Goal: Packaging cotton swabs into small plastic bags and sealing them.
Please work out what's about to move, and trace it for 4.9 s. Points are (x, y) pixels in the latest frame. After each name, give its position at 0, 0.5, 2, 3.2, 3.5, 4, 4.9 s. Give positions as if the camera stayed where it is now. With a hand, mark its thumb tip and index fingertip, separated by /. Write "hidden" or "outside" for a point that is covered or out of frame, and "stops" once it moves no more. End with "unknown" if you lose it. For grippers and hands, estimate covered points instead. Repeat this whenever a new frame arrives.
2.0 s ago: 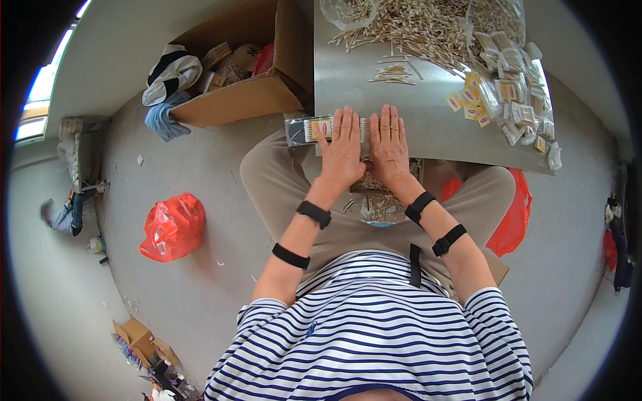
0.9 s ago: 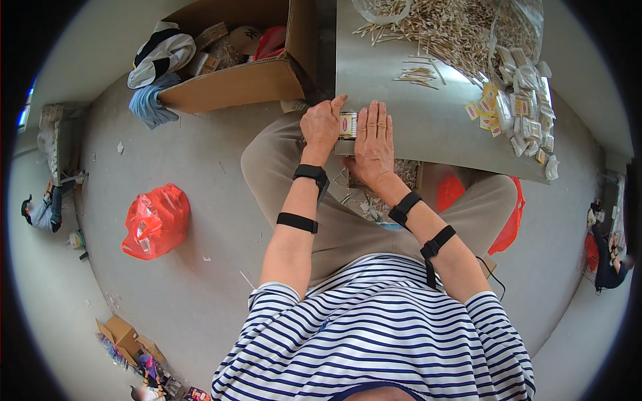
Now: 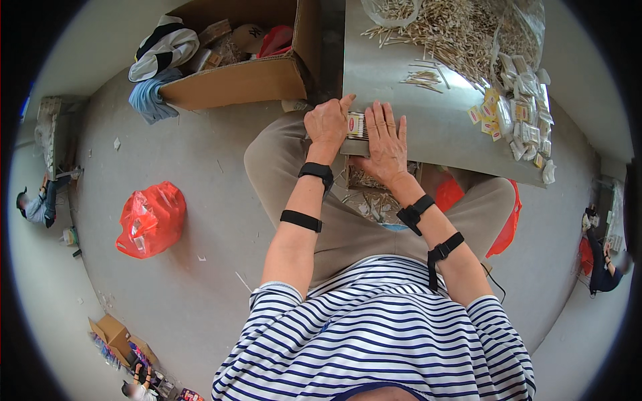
left hand: (352, 96)/(338, 112) (352, 96)/(337, 112) (321, 93)/(316, 113) (325, 93)/(322, 112) (326, 94)/(319, 113) (326, 94)/(322, 113) (328, 94)/(325, 113)

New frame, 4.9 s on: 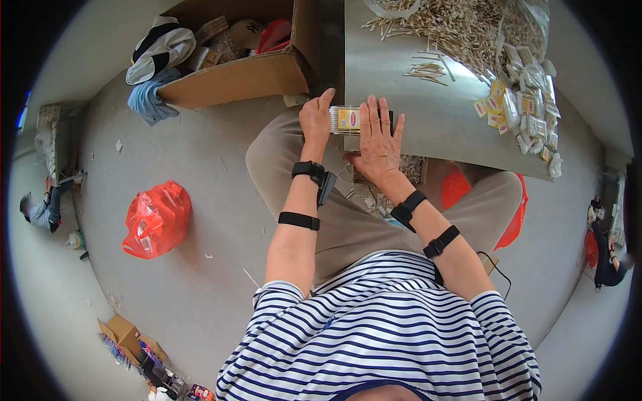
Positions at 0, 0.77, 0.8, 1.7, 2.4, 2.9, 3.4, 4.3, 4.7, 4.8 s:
small clear swab bag with yellow label: (345, 119) (348, 120) (347, 120) (346, 121) (338, 116) (323, 115) (332, 119) stops
small bunch of loose wooden cotton swabs: (427, 70) (427, 70) (427, 70) (427, 70) (427, 70) (427, 70) (427, 70) (417, 81) (424, 80) (424, 80)
left hand: (328, 89)/(326, 108) (330, 89)/(326, 105) (329, 90)/(325, 105) (329, 90)/(326, 106) (320, 87)/(324, 104) (281, 93)/(289, 103) (399, 136)/(398, 121) (400, 121)/(403, 119) (396, 123)/(400, 121) (394, 126)/(399, 123)
right hand: (347, 158)/(365, 103) (358, 158)/(375, 105) (357, 158)/(375, 105) (358, 156)/(369, 104) (364, 134)/(367, 100) (380, 146)/(387, 106) (432, 72)/(433, 59) (420, 90)/(423, 86) (413, 115)/(410, 113) (409, 119)/(405, 117)

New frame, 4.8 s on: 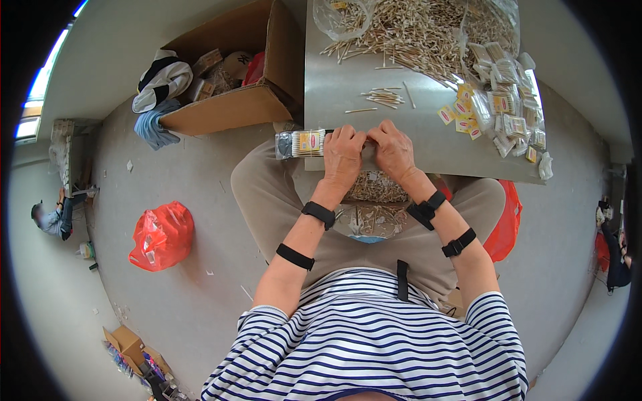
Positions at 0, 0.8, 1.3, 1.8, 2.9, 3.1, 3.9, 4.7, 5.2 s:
small bunch of loose wooden cotton swabs: (383, 97) (383, 97) (383, 97) (383, 97) (387, 95) (386, 95) (379, 115) (377, 131) (374, 132)
left hand: (359, 145)/(363, 141) (361, 142)/(364, 143) (361, 142)/(367, 136) (364, 140)/(367, 136) (378, 165)/(369, 134) stops
right hand: (375, 137)/(372, 136) (384, 117)/(385, 115) (386, 125)/(386, 121) (401, 162)/(401, 161) (387, 118)/(386, 118) (385, 127)/(382, 126) (389, 107)/(390, 106) (381, 121)/(383, 118) (378, 125)/(377, 125)

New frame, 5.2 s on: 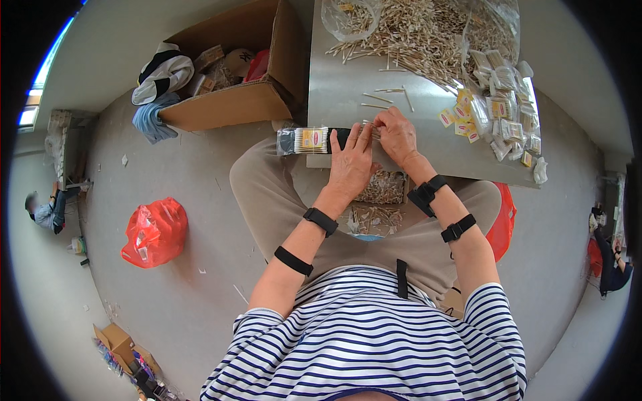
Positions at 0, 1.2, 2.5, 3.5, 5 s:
left hand: (375, 166)/(370, 133) (364, 179)/(369, 125) (361, 171)/(367, 124) (363, 174)/(368, 125) (370, 154)/(364, 113)
right hand: (378, 125)/(377, 125) (376, 140)/(381, 113) (400, 160)/(400, 156) (385, 117)/(382, 116) (374, 169)/(381, 120)

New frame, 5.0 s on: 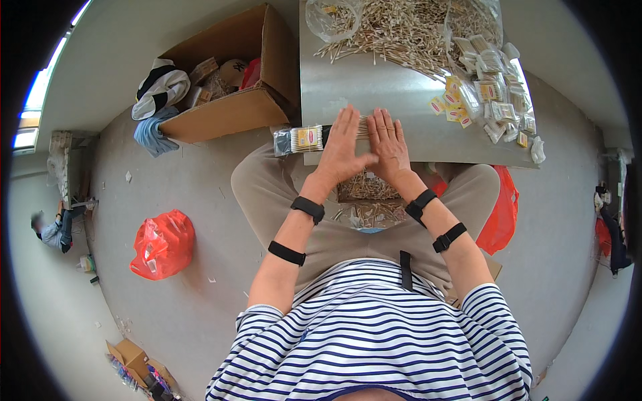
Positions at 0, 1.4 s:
small bunch of loose wooden cotton swabs: (363, 128) (350, 133)
left hand: (364, 148)/(354, 109) (333, 110)/(351, 101)
right hand: (370, 164)/(371, 115) (355, 165)/(360, 119)

